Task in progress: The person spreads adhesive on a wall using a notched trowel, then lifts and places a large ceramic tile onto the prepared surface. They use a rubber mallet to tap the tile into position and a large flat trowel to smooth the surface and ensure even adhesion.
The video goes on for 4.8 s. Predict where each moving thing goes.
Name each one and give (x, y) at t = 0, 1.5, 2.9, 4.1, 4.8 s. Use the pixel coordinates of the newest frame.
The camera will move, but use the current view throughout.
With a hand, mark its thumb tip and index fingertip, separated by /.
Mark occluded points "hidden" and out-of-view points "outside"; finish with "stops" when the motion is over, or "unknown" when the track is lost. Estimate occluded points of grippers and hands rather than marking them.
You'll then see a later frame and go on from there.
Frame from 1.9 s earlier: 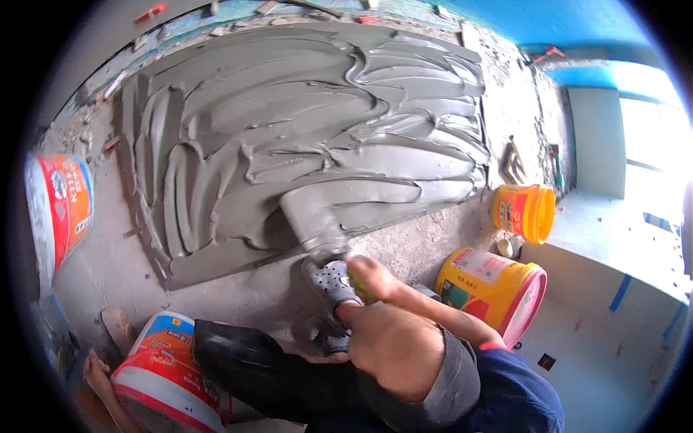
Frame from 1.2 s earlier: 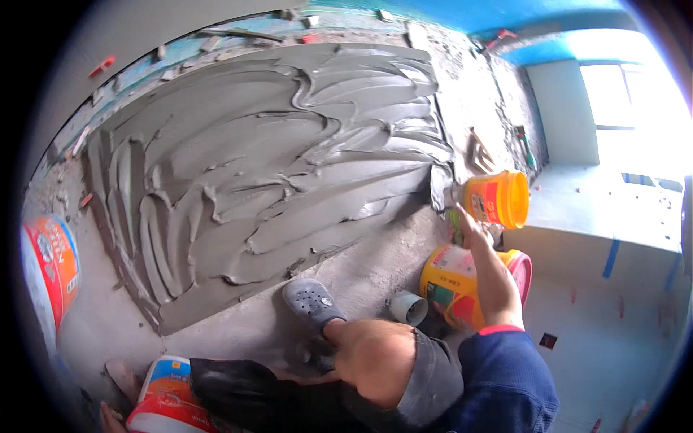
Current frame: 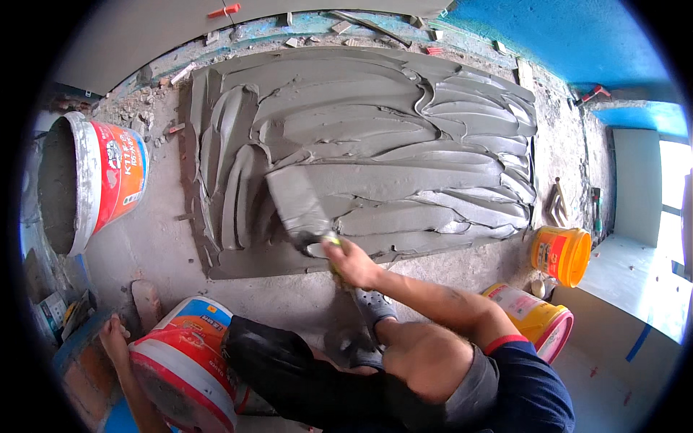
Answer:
trowel with green handle: (311, 225) (485, 137) (494, 116) (398, 101) (473, 146)
right hand: (323, 241)/(326, 252) (483, 141)/(485, 155) (499, 117)/(493, 121) (394, 104)/(387, 121) (464, 156)/(465, 163)

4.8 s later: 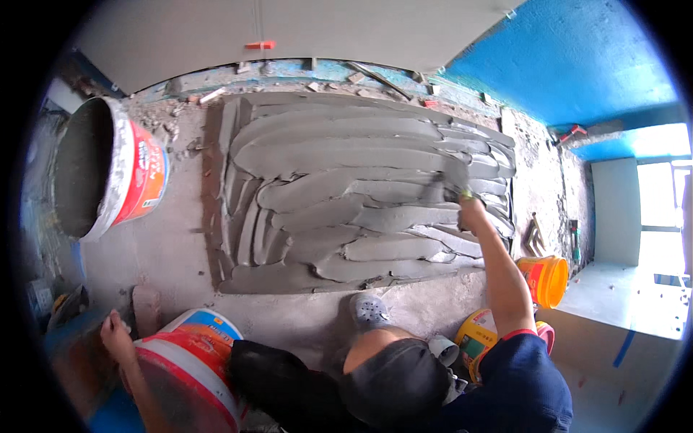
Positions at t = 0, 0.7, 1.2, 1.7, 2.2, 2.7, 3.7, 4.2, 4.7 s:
trowel with green handle: (460, 187) (367, 212) (300, 247) (443, 247) (382, 268) (493, 247) (504, 244) (503, 218) (389, 223)
left hand: (111, 309)/(120, 322) (114, 308)/(123, 324) (113, 307)/(122, 321) (112, 304)/(120, 317) (107, 300)/(114, 311) (115, 308)/(114, 307) (114, 287)/(115, 287) (114, 296)/(115, 296) (117, 311)/(117, 314)
right hand: (452, 196)/(453, 202) (375, 242)/(383, 235) (301, 266)/(308, 277) (440, 269)/(448, 266) (395, 297)/(404, 285) (492, 249)/(483, 253) (506, 247)/(499, 250) (500, 225)/(498, 233) (419, 233)/(403, 246)

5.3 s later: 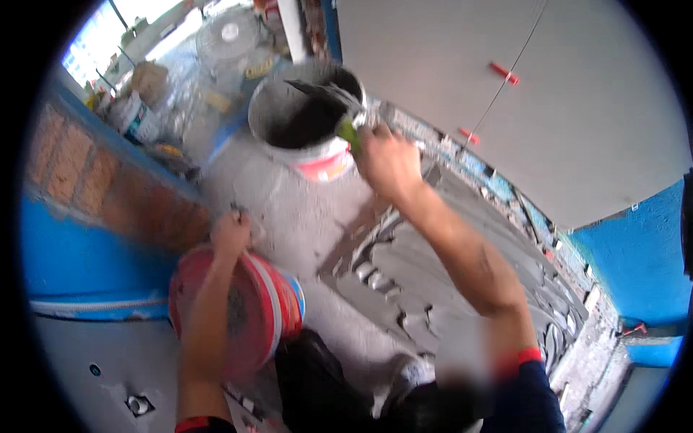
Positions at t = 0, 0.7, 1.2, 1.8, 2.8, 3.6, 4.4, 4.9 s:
trowel with green handle: (341, 110) (327, 144) (327, 144) (327, 144) (327, 144) hidden hidden hidden
large grey ceramic tile: (460, 276) (460, 276) (460, 276) (460, 276) (458, 316) (468, 299) (585, 323) (573, 328)
left hand: (244, 214)/(238, 223) (247, 222)/(240, 235) (244, 231)/(236, 239) (273, 218)/(269, 221) (359, 195)/(338, 213) (369, 167)/(352, 199) unknown
right hand: (360, 150)/(367, 135) (456, 376)/(454, 369) (461, 411)/(456, 413) (396, 414)/(405, 412) (410, 397)/(412, 408) (381, 392)/(375, 402) unknown

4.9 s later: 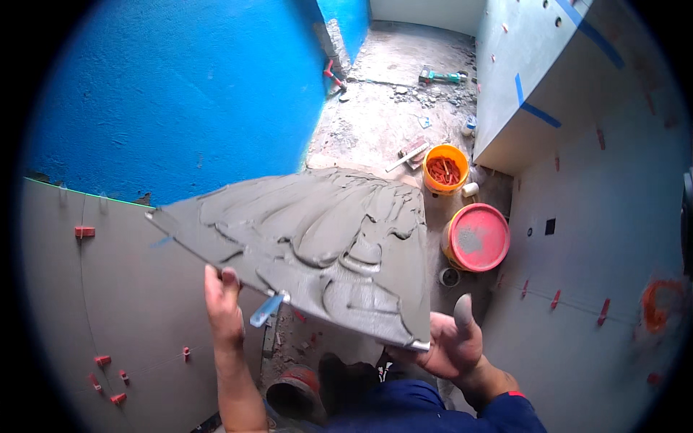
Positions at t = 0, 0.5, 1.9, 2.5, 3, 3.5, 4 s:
large grey ceramic tile: (330, 233) (345, 194) (345, 205) (348, 212) (357, 221) (364, 233) (368, 236)
left hand: (227, 268)/(234, 276) (290, 202)/(282, 198) (269, 153)/(279, 160) (279, 157)/(284, 166) (279, 167)/(282, 175) (274, 202)/(272, 212) (274, 279)/(277, 286)
right hand: (472, 292)/(390, 310) (471, 218)/(440, 215) (451, 158)/(432, 169) (444, 169)/(441, 168) unknown

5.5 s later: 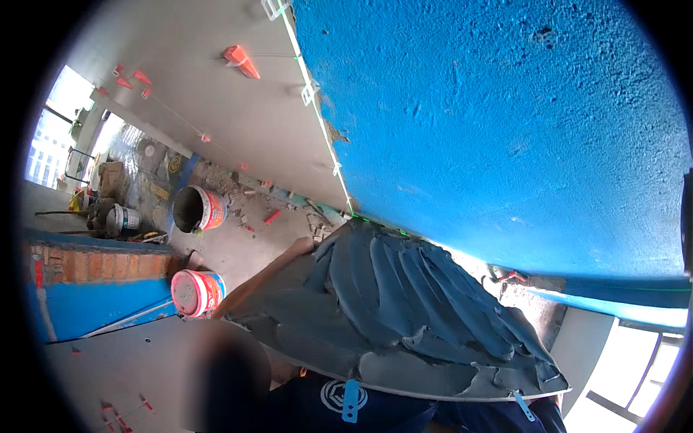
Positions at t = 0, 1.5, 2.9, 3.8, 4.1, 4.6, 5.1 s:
large grey ceramic tile: (395, 298) (407, 295) (445, 252) (471, 213) (468, 200) (461, 193) (460, 190)
left hand: (314, 249)/(317, 249) (320, 242)/(323, 244) (344, 216)/(359, 214) (356, 191)/(373, 194) (356, 183)/(372, 184) (349, 174)/(367, 177) (370, 152)/(375, 166)

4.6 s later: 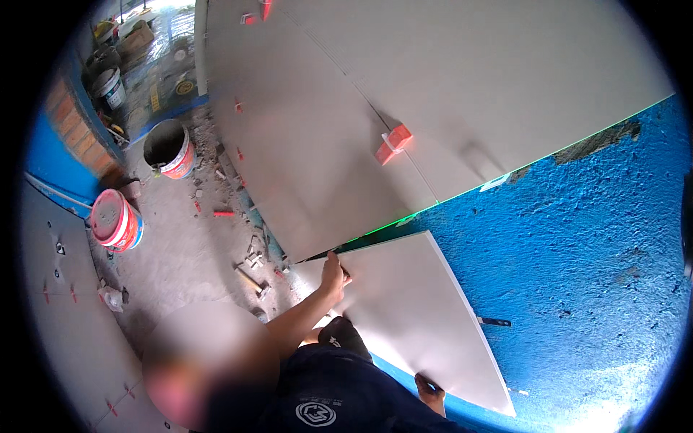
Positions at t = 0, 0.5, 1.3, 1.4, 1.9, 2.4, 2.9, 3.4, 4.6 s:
large grey ceramic tile: (395, 309) (397, 306) (407, 298) (405, 296) (404, 305) (404, 305) (404, 305) (407, 301) (379, 290)
left hand: (330, 251)/(343, 263) (368, 256)/(359, 263) (356, 256)/(355, 262) (349, 268)/(347, 268) (393, 301)/(392, 290) (238, 361)/(232, 364) (278, 319)/(268, 317) (416, 276)/(370, 244) (222, 348)/(212, 355)
right hand: (444, 377)/(429, 373) (441, 373)/(431, 368) (448, 401)/(434, 394) (466, 410)/(459, 404) (587, 400)/(593, 406) (550, 398)/(565, 405) (441, 393)/(443, 393) (462, 336)/(473, 350) (340, 381)/(336, 384)

